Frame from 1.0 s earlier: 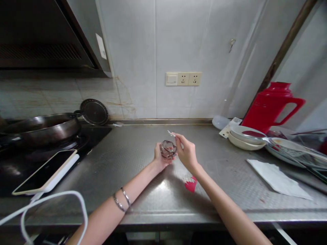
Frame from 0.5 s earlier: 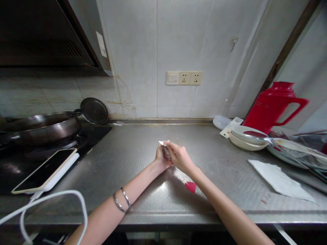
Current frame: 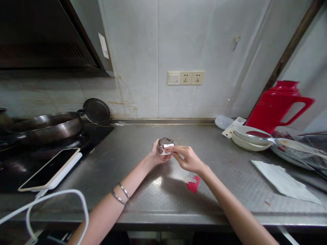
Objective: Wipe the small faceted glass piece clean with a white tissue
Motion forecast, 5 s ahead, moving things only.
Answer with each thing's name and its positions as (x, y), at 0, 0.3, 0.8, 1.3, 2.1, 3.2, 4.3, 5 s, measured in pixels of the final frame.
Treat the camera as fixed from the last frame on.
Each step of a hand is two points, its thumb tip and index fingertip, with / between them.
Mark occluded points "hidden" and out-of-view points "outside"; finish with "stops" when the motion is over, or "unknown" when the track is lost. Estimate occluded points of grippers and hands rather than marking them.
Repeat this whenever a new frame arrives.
small faceted glass piece: (165, 145) (169, 151) (169, 150) (168, 149) (168, 147) (172, 143) (172, 150) (172, 149)
small folded white tissue: (169, 146) (179, 135) (172, 143) (173, 141) (177, 141) (177, 139) (176, 138) (180, 134)
left hand: (163, 139)/(170, 145) (169, 143)/(178, 156) (168, 142)/(177, 152) unknown
right hand: (173, 154)/(165, 153) (183, 139)/(177, 138) (178, 147)/(170, 144) (176, 148)/(168, 146) (180, 138)/(177, 139) (174, 144)/(173, 139) (177, 140)/(173, 141) (182, 136)/(182, 146)

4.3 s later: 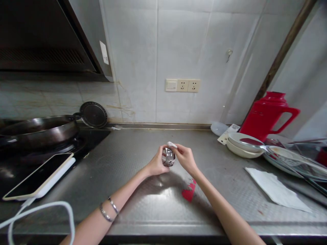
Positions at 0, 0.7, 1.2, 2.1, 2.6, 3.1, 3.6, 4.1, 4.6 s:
small faceted glass piece: (169, 157) (168, 156) (166, 154) (168, 155) (160, 148) (165, 152) stops
small folded white tissue: (172, 145) (176, 141) (168, 150) (169, 144) (169, 144) (167, 145) stops
left hand: (169, 169)/(169, 147) (170, 167)/(169, 146) (168, 165)/(166, 146) (168, 166)/(167, 146) (166, 160)/(161, 142) (171, 161)/(167, 148) (174, 162)/(169, 150) (175, 158)/(169, 150) (173, 155)/(167, 150)
right hand: (173, 147)/(169, 148) (178, 143)/(178, 153) (173, 149)/(170, 155) (173, 147)/(167, 144) (174, 148)/(169, 145) (173, 150)/(168, 146) (169, 142)/(163, 143) (173, 148)/(166, 146) (172, 146)/(166, 144)

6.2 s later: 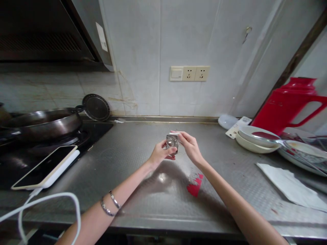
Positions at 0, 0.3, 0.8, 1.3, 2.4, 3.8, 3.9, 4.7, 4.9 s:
small folded white tissue: (174, 133) (170, 132) (173, 137) (172, 137) (167, 142) (166, 142) (167, 143) (167, 144) (174, 140)
left hand: (177, 148)/(175, 144) (172, 141)/(175, 145) (176, 158)/(164, 131) (178, 160)/(170, 138) (177, 156)/(172, 141) (176, 151)/(173, 145) (175, 150)/(172, 144) (176, 152)/(173, 146) (180, 155)/(174, 147)
right hand: (180, 134)/(173, 132) (170, 151)/(169, 131) (168, 146)/(169, 135) (176, 138)/(170, 139) (173, 148)/(165, 144) (174, 147)/(166, 143) (173, 148)/(165, 145) (174, 149)/(165, 146) (179, 140)/(172, 138)

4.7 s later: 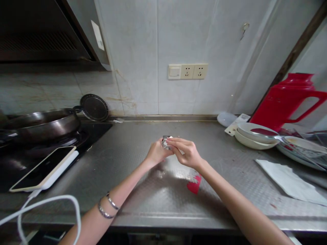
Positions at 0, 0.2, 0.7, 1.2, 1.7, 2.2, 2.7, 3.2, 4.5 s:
small faceted glass piece: (167, 142) (170, 144) (173, 148) (169, 144) stops
small folded white tissue: (166, 142) (173, 138) (175, 133) (167, 145) (167, 138) (175, 134) (174, 133) (175, 139) (176, 130)
left hand: (175, 150)/(172, 144) (179, 153)/(173, 146) (181, 158)/(174, 147) (178, 151)/(175, 147) (177, 147)/(172, 142) (179, 150)/(170, 139) (178, 154)/(165, 130) (176, 155)/(167, 134) (177, 154)/(169, 137)
right hand: (173, 147)/(164, 144) (178, 138)/(171, 137) (178, 136)/(173, 134) (172, 143)/(166, 144) (174, 141)/(167, 139) (178, 131)/(174, 133) (170, 142)/(169, 133) (174, 135)/(169, 140) (182, 132)/(177, 132)

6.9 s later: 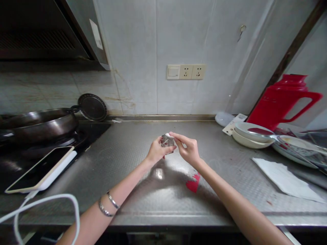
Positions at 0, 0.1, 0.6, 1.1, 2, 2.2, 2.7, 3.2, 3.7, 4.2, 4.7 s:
small folded white tissue: (168, 135) (168, 137) (176, 130) (171, 133) (173, 132) (171, 135) (176, 131) (171, 138) (172, 136) (167, 138) (170, 140)
left hand: (177, 147)/(171, 142) (176, 145)/(171, 141) (178, 153)/(170, 136) (177, 153)/(170, 133) (178, 158)/(169, 136) (179, 158)/(170, 137) (179, 159)/(170, 138) (180, 157)/(172, 138) (182, 157)/(172, 137) (181, 157)/(172, 137) (179, 154)/(169, 138)
right hand: (177, 139)/(170, 135) (176, 142)/(168, 138) (181, 130)/(177, 130) (170, 142)/(167, 134) (178, 133)/(174, 137) (174, 137)/(170, 140) (181, 132)/(177, 138) (177, 137)/(171, 141) (177, 137)/(172, 139) (174, 142)/(167, 139) (176, 139)/(170, 141)

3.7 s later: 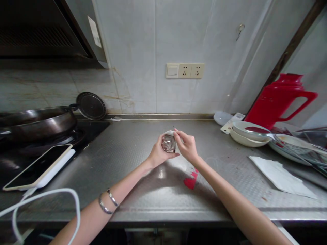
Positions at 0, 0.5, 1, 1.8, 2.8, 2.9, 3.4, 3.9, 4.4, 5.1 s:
small faceted glass piece: (169, 144) (168, 144) (167, 143) (167, 140) (168, 141) (168, 142) (163, 139) (164, 142) (164, 138) (162, 136)
small folded white tissue: (170, 133) (165, 135) (168, 138) (172, 132) (168, 133) (167, 134) (163, 139) (162, 140) (169, 133) (169, 139)
left hand: (180, 155)/(170, 135) (179, 155)/(170, 135) (177, 152)/(167, 136) (178, 148)/(170, 140) (178, 149)/(170, 142) (178, 150)/(171, 141) (172, 145)/(170, 142) (173, 149)/(171, 146) (172, 143)/(167, 143) (172, 142)/(165, 139)
right hand: (175, 135)/(170, 137) (171, 140)/(165, 136) (174, 137)/(168, 139) (177, 136)/(172, 135) (174, 136)/(167, 134) (172, 137)/(166, 135) (170, 145)/(163, 140) (168, 145)/(160, 143) (176, 135)/(170, 135) (175, 137)/(170, 138)

